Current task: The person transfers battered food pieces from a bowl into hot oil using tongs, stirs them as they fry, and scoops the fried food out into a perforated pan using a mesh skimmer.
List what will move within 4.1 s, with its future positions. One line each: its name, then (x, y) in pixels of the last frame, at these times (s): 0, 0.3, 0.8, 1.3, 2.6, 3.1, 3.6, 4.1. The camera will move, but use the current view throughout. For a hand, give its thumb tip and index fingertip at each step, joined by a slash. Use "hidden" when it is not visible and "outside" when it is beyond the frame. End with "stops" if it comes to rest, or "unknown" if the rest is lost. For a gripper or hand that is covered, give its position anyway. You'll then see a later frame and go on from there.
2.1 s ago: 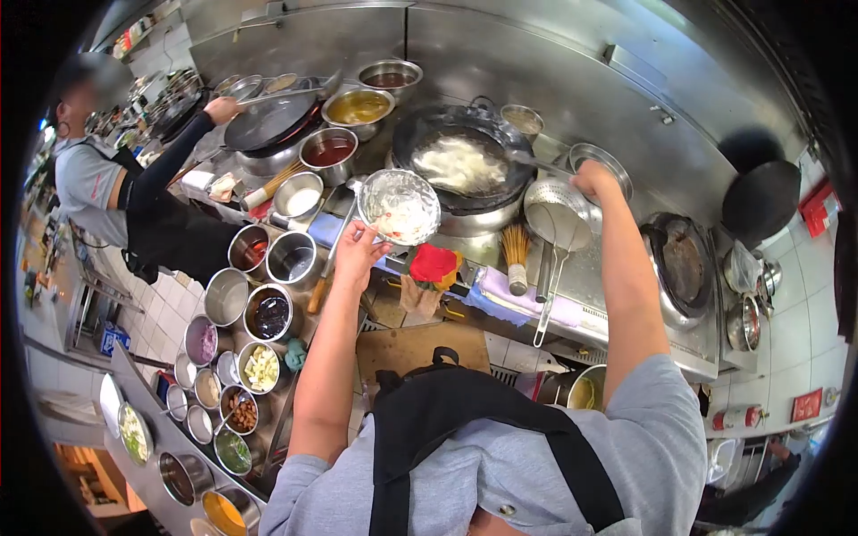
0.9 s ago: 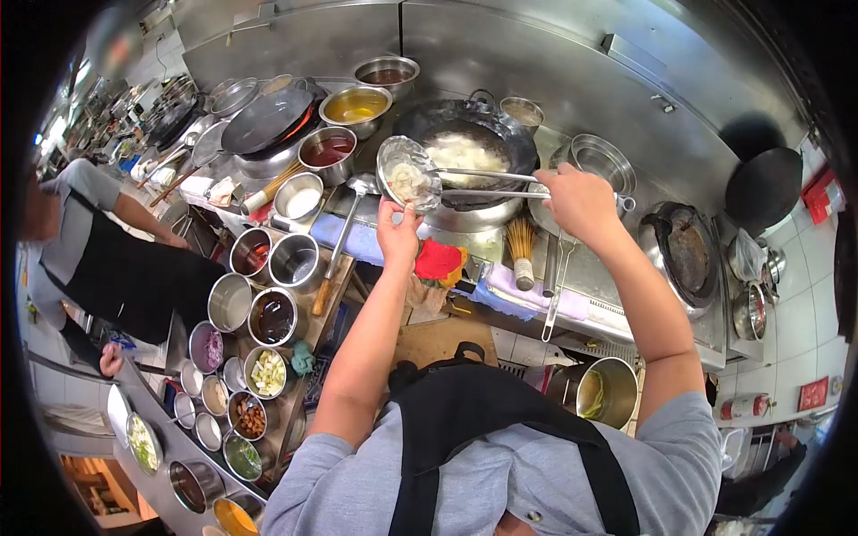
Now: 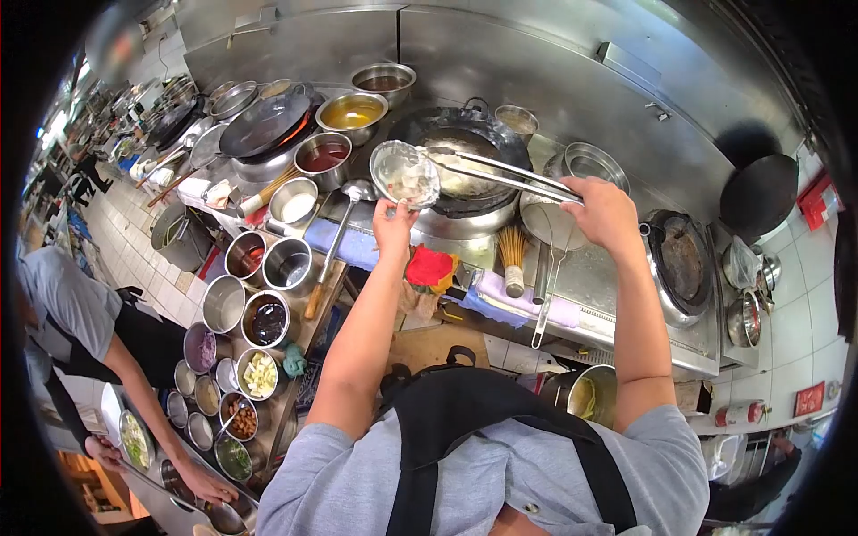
small steel batter bowl: (404, 174) (415, 184) (384, 214) (368, 197) (432, 182) (413, 207) (366, 216) (412, 187)
long metal tongs: (516, 177) (541, 138) (518, 137) (550, 113) (543, 182) (556, 149) (530, 116) (492, 179)
left hand: (405, 201)/(401, 207) (407, 205)/(403, 210) (368, 238)/(362, 242) (356, 225)/(353, 228) (422, 209)/(414, 215) (397, 229)/(392, 233) (356, 245)/(351, 249) (400, 217)/(392, 224)
right hand: (569, 206)/(569, 185) (595, 182)/(596, 159) (543, 149)/(554, 146) (598, 147)/(601, 136) (598, 199)/(590, 175) (597, 167)/(599, 154) (568, 145)/(576, 140) (538, 195)/(531, 172)

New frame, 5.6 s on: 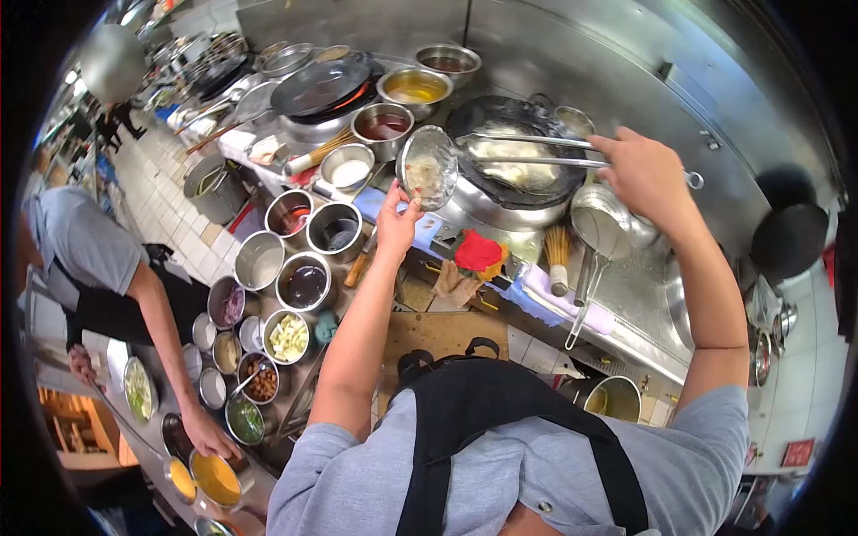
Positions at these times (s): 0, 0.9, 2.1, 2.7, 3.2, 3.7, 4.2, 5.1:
small steel batter bowl: (428, 167) (482, 170) (393, 197) (454, 164) (440, 187) (423, 192) (433, 193) (420, 191)
long metal tongs: (556, 150) (567, 196) (541, 73) (536, 193) (593, 151) (590, 172) (583, 183) (591, 171)
left hand: (419, 200)/(412, 205) (471, 193)/(465, 198) (383, 229)/(378, 235) (434, 192)/(425, 198) (423, 206)/(419, 210) (404, 214)/(399, 219) (415, 216)/(409, 220) (400, 215)/(396, 219)
right hand: (611, 166)/(608, 146) (609, 216)/(605, 204) (585, 99)/(590, 89) (586, 226)/(586, 199) (647, 197)/(648, 173) (613, 195)/(623, 196) (607, 199)/(621, 209) (615, 195)/(622, 194)

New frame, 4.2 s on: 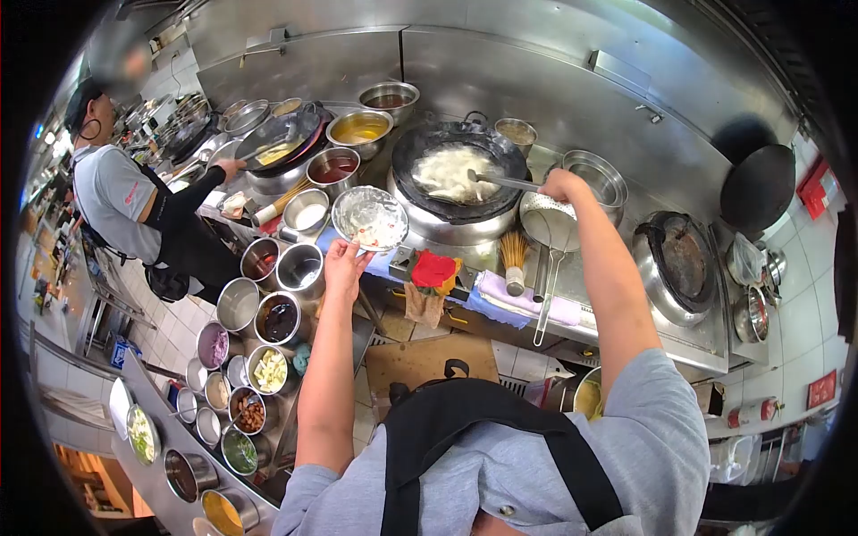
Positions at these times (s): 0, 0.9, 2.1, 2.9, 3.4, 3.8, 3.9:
small steel batter bowl: (369, 218) (356, 218) (406, 219) (373, 212) (414, 193) (431, 196) (427, 194)
long metal tongs: (512, 182) (519, 170) (544, 155) (496, 141) (482, 189) (481, 192) (489, 186)
left hand: (356, 241)/(352, 246) (343, 242)/(340, 246) (382, 236)/(377, 239) (351, 237)/(346, 240) (391, 212)/(385, 216) (404, 207)/(397, 211) (402, 207)/(395, 210)
right hand: (539, 192)/(555, 199) (547, 186)/(555, 184) (594, 183)/(590, 159) (546, 147)/(538, 128) (530, 193)/(514, 170) (534, 195)/(521, 180) (539, 192)/(526, 177)

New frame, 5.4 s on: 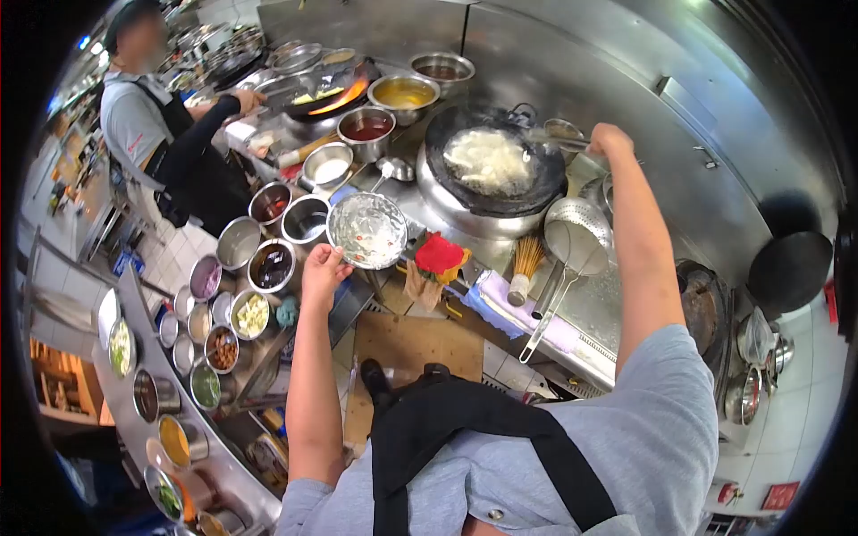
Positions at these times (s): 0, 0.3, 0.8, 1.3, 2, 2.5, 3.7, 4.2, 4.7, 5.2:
small steel batter bowl: (367, 230) (357, 248) (397, 260) (414, 235) (387, 267) (319, 306) outside outside hidden hidden
long metal tongs: (566, 141) (563, 113) (490, 245) (524, 251) (554, 202) (554, 210) (323, 337) (359, 344) (508, 255) (652, 262)
left hand: (339, 247)/(337, 252) (340, 260)/(338, 264) (377, 242)/(367, 244) (387, 229)/(384, 230) (359, 264)/(357, 266) (299, 317)/(299, 319) outside outside outside (456, 337)/(466, 333)
right hand: (590, 151)/(600, 145) (603, 139)/(605, 129) (564, 246)/(537, 218) (587, 282)/(580, 255) (574, 223)/(583, 225) (570, 227)/(573, 237) (351, 343)/(355, 365) (375, 344)/(383, 365) (530, 310)/(516, 326) (636, 311)/(637, 303)

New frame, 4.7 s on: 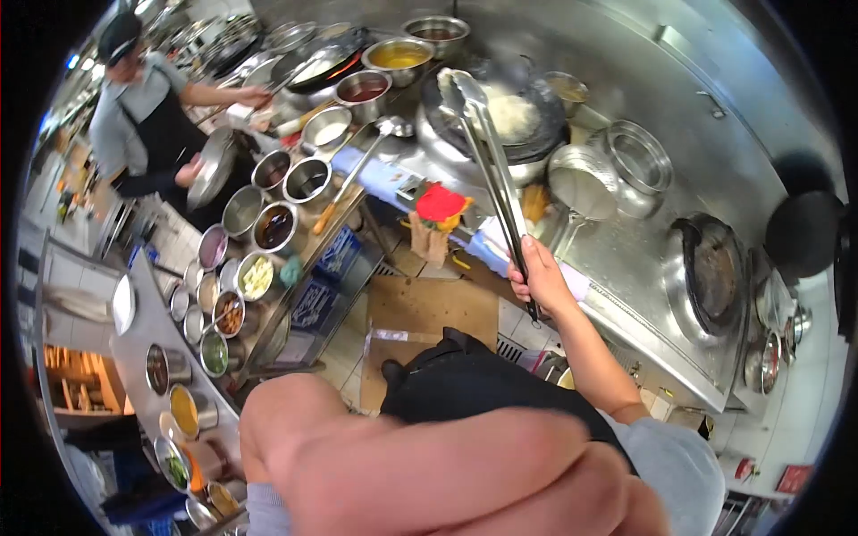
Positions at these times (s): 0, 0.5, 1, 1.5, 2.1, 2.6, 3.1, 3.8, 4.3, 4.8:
long metal tongs: (497, 181) (660, 200) (650, 170) (658, 184) (664, 203) (592, 371) (544, 405) hidden hidden hidden
wire-handled mesh skimmer: (581, 206) (581, 206) (581, 206) (581, 206) (581, 206) (581, 206) (581, 206) (579, 208) (623, 161) (487, 119)
left hand: outside (445, 266)/(456, 262) (312, 415)/(315, 414) (331, 378)/(337, 374) (327, 346)/(335, 342) (327, 331)/(334, 328) (333, 326)/(340, 322) (328, 389)/(334, 385) (319, 356)/(324, 351) (308, 361)/(312, 360)
right hand: (526, 237)/(513, 256) (648, 252)/(649, 245) (660, 179)/(658, 182) (674, 195)/(672, 198) (667, 231)/(667, 232) (555, 415)/(581, 412) (539, 434)/(541, 441) (541, 297)/(553, 295) (614, 224)/(624, 207) (528, 157)/(525, 151)

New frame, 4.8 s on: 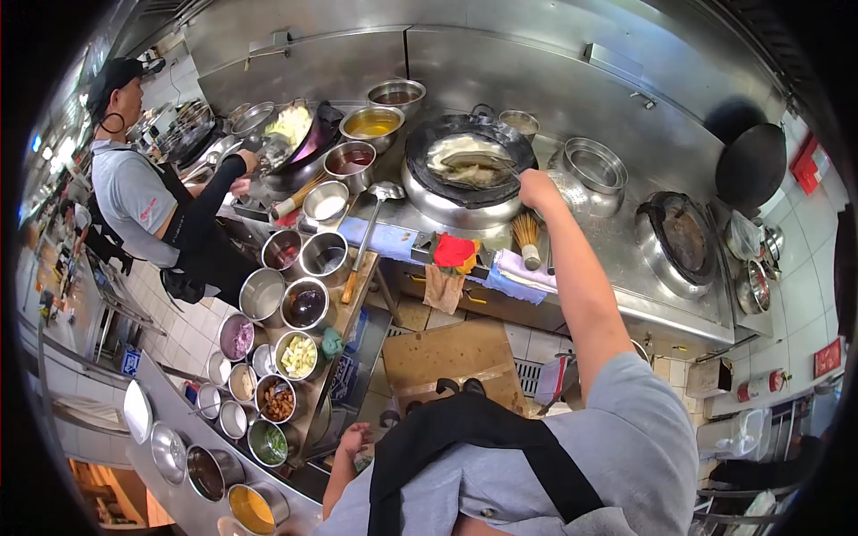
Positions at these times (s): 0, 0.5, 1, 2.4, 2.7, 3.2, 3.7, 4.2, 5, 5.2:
wire-handled mesh skimmer: (480, 169) (489, 118) (495, 153) (474, 138) (472, 160) (477, 170) (477, 170) (477, 170) (477, 170) hidden
left hand: (365, 428)/(368, 425) (373, 420)/(374, 416) (374, 436)/(375, 431) (359, 431)/(362, 425) (357, 423)/(360, 419) (368, 411)/(370, 411) (417, 369)/(410, 372) (406, 375)/(403, 376) (444, 360)/(448, 363) (426, 338)/(429, 340)
right hand: (532, 192)/(526, 188) (521, 163)/(522, 163) (545, 194)/(543, 191) (496, 187)/(498, 183) (494, 213)/(498, 193) (518, 481)/(519, 481) (513, 421)/(515, 416) (621, 405)/(606, 411) outside outside

